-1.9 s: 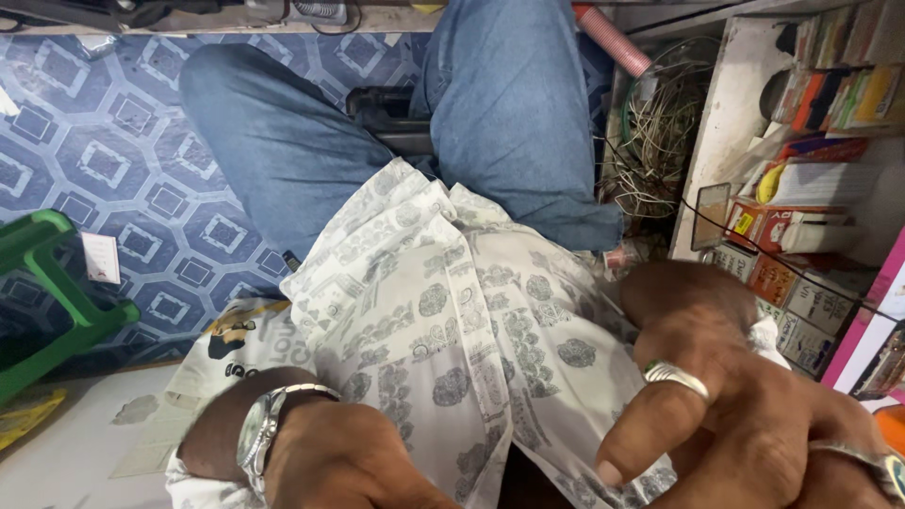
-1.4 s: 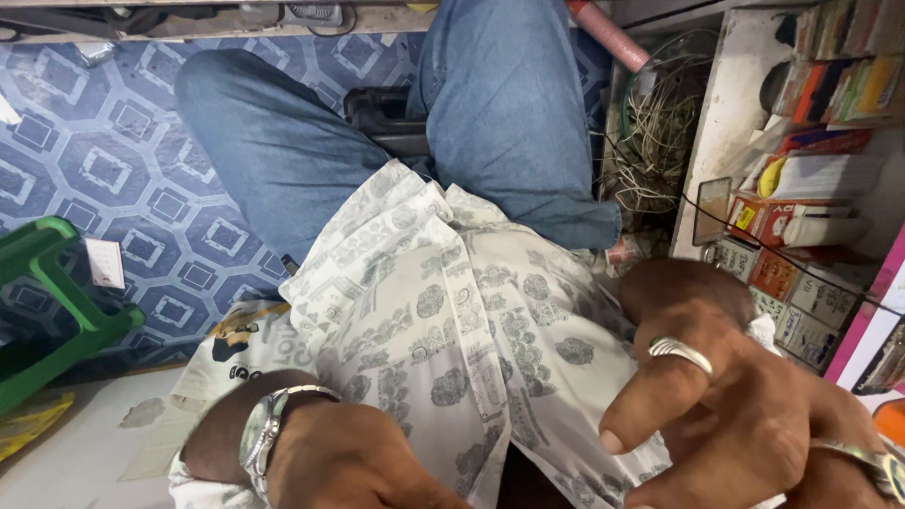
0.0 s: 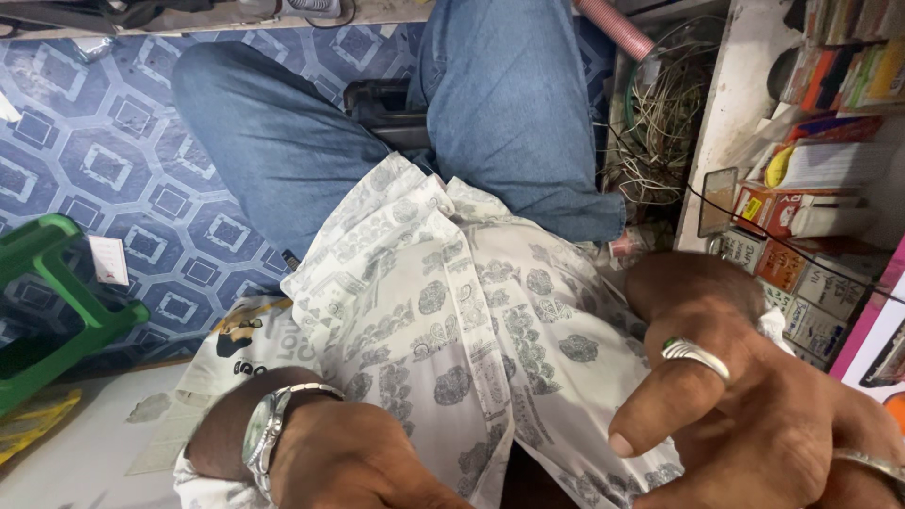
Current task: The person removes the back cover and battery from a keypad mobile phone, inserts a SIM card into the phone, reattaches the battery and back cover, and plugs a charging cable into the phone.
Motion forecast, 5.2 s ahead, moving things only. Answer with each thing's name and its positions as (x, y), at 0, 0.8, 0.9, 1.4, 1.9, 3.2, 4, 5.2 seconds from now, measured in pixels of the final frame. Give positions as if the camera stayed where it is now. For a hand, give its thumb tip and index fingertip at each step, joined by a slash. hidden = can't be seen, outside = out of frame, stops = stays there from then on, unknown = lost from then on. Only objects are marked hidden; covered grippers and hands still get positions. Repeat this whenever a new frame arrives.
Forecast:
black keypad mobile phone: hidden hidden hidden hidden (509, 320) (435, 238) (410, 262) (419, 301)
white charging cable: hidden hidden hidden hidden (684, 299) outside hidden hidden
left hand: (420, 478)/outside (408, 470)/outside (410, 469)/outside (452, 417)/(468, 434) (496, 329)/(505, 297) (483, 246)/(464, 201) (349, 249)/(429, 153) (336, 259)/(430, 178)
right hand: (773, 491)/outside outside outside outside (570, 386)/(515, 296) outside (555, 214)/(566, 196) (530, 442)/(420, 263)

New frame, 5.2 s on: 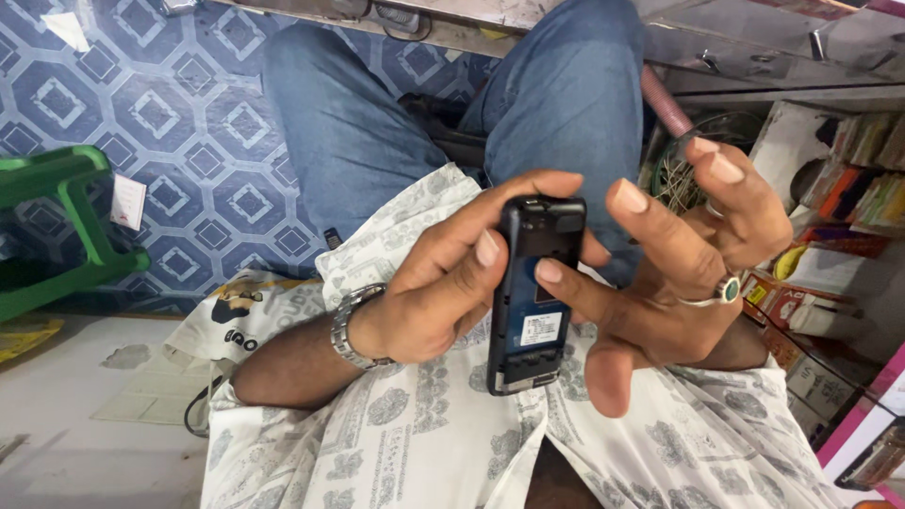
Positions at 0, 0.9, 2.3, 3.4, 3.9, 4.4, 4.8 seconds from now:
black keypad mobile phone: (534, 294) (420, 173) outside outside (392, 67) (392, 53) (414, 62)
white and black phone battery: hidden hidden (387, 60) (361, 2) hidden hidden hidden
white charging cable: hidden hidden hidden hidden hidden (731, 480) (826, 452)
left hand: (483, 240)/(560, 193) (369, 109)/(440, 82) outside outside (386, 23)/(404, 27) (382, 7)/(403, 6) (408, 20)/(418, 21)
right hand: (611, 438)/(532, 263) outside (391, 136)/(391, 88) (645, 97)/(636, 138) (567, 325)/(599, 317) (634, 332)/(690, 321) (851, 202)/(846, 198)

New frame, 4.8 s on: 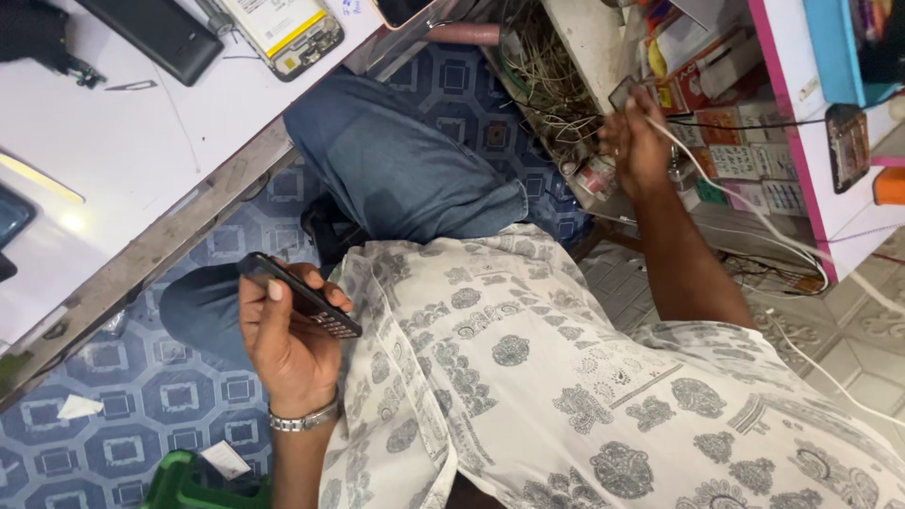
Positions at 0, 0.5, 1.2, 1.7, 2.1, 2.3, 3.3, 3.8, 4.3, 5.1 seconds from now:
black keypad mobile phone: (301, 296) (318, 297) (389, 262) (361, 269) (372, 313) (365, 347) (397, 386) (401, 375) (405, 371) (397, 391)
white charging cable: (764, 223) (650, 217) (597, 243) (606, 242) (582, 159) (513, 166) (490, 315) (526, 317) (527, 319) (479, 327)
left hand: (275, 285)/(280, 274) (291, 288)/(296, 277) (425, 260)/(419, 239) (381, 263)/(381, 258) (383, 307)/(334, 261) (398, 348)/(273, 286) (441, 365)/(324, 363) (444, 359)/(328, 353) (412, 377)/(346, 355) (401, 388)/(352, 365)
right hand: (622, 64)/(624, 47) (484, 82)/(483, 86) (432, 271)/(348, 179) (431, 250)/(414, 235) (451, 184)/(429, 190) (401, 200)/(372, 198) (458, 349)/(399, 363) (477, 347)/(411, 351) (480, 340)/(411, 350) (462, 385)/(399, 356)

